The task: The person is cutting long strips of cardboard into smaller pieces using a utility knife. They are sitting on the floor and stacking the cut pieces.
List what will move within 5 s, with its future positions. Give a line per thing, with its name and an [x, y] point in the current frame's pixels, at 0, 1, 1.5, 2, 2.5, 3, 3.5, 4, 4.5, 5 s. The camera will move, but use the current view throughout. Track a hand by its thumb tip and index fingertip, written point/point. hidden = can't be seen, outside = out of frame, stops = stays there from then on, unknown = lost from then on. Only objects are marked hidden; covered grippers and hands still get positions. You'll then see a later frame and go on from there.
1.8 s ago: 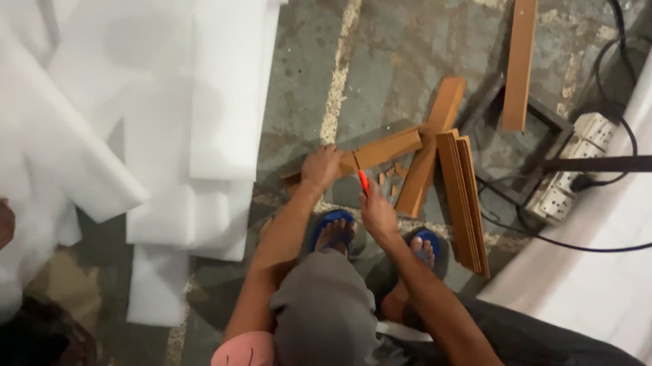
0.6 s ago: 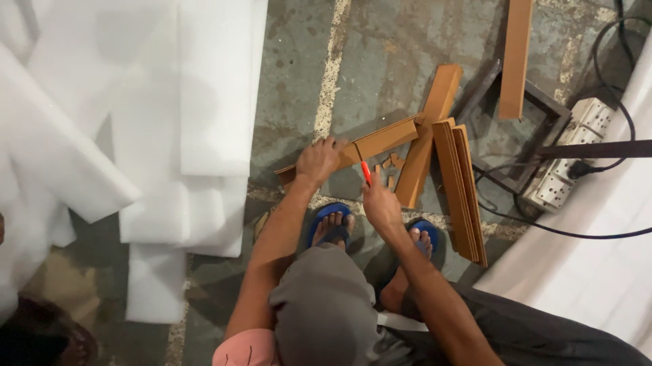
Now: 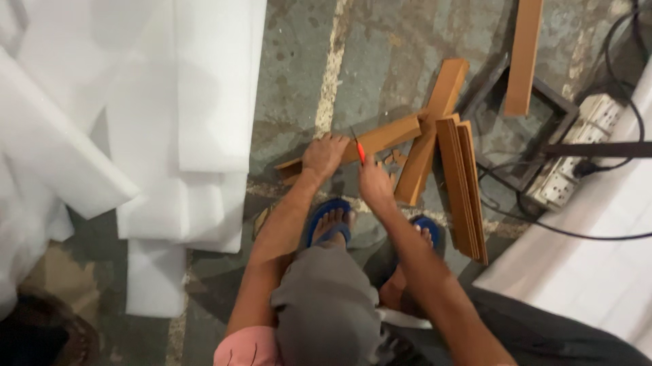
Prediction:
orange utility knife: [361, 151] [380, 249] stops
brown cardboard angle strip: [349, 150] [349, 154] [342, 113] [411, 153] [407, 169] [332, 146] [349, 102] hidden hidden hidden
notched brown cardboard angle strip: [349, 146] [350, 162] [309, 226] [309, 226] [309, 226] [309, 226] [309, 226] [366, 195] [351, 178] [345, 183]
brown cardboard angle strip: hidden hidden hidden hidden hidden hidden hidden hidden [464, 197] [500, 179]
left hand: [339, 152]/[343, 144] [329, 181]/[333, 161] [346, 170]/[337, 148] [377, 188]/[382, 176] [385, 191]/[388, 181] [338, 152]/[349, 152] [339, 151]/[336, 128] [329, 192]/[325, 178] [308, 196]/[305, 191] [300, 207]/[298, 200]
right hand: [360, 170]/[369, 165] [356, 153]/[351, 150] [372, 126]/[367, 115] [406, 201]/[400, 196] [413, 199]/[413, 199] [402, 209]/[403, 213] [375, 195]/[378, 177] [514, 154]/[518, 148] [480, 225]/[486, 217] [511, 206]/[515, 207]

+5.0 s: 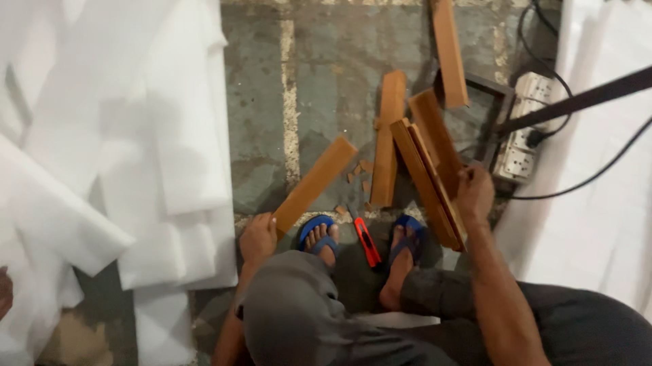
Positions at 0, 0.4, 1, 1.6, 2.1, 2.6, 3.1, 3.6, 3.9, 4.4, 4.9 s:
orange utility knife: [366, 241] [366, 241] [366, 241] [366, 241] [366, 241] [359, 238] [340, 205] [317, 187] [317, 187] [330, 196] [324, 184]
notched brown cardboard angle strip: [310, 189] [317, 198] [307, 180] [309, 181] [308, 181] [307, 168] [309, 175] [305, 170] [304, 170] stops
brown cardboard angle strip: [444, 153] [332, 163] [307, 175] stops
left hand: [274, 219]/[272, 215] [289, 200]/[287, 197] [249, 209]/[230, 199] [247, 204]/[233, 192] [253, 217]/[230, 206] [293, 174]/[291, 162] [293, 177]/[295, 172] [297, 175]/[295, 172] [296, 176]/[296, 172] stops
right hand: [459, 172]/[463, 173] [327, 159]/[324, 154] [363, 147]/[361, 130] [363, 146]/[368, 130] [361, 164]/[366, 153] [362, 248]/[368, 237] [341, 216]/[346, 199] [322, 199]/[328, 189] [321, 197]/[327, 192] [330, 206]/[337, 197] [328, 196]/[335, 190]

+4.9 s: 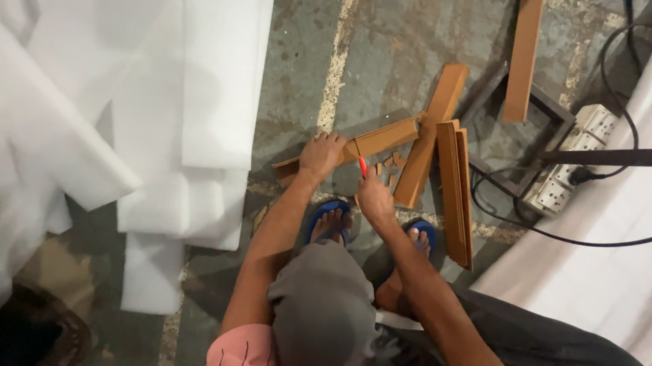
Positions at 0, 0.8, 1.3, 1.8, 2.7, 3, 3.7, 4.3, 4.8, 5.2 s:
orange utility knife: [363, 166] [434, 269] stops
notched brown cardboard angle strip: [347, 147] [354, 157] [358, 148] [395, 189] [395, 189] [395, 189] [395, 189] [395, 189] [396, 167] [415, 172]
brown cardboard angle strip: [347, 151] [351, 157] [352, 144] [347, 111] [389, 167] [381, 162] [321, 148] [382, 147] [366, 150] [381, 158]
left hand: [338, 149]/[340, 142] [333, 173]/[335, 148] [337, 169]/[339, 157] [349, 142]/[354, 133] [384, 172]/[389, 161] [377, 168]/[378, 159] [319, 139]/[330, 147] [353, 163]/[350, 146] [351, 184]/[358, 181] [368, 206]/[364, 178]
right hand: [361, 179]/[369, 175] [368, 197]/[374, 184] [355, 142]/[353, 138] [365, 148]/[374, 144] [398, 185]/[400, 192] [388, 181]/[399, 188] [385, 208]/[388, 211] [388, 200]/[402, 180] [367, 199]/[379, 186] [374, 204]/[383, 189]

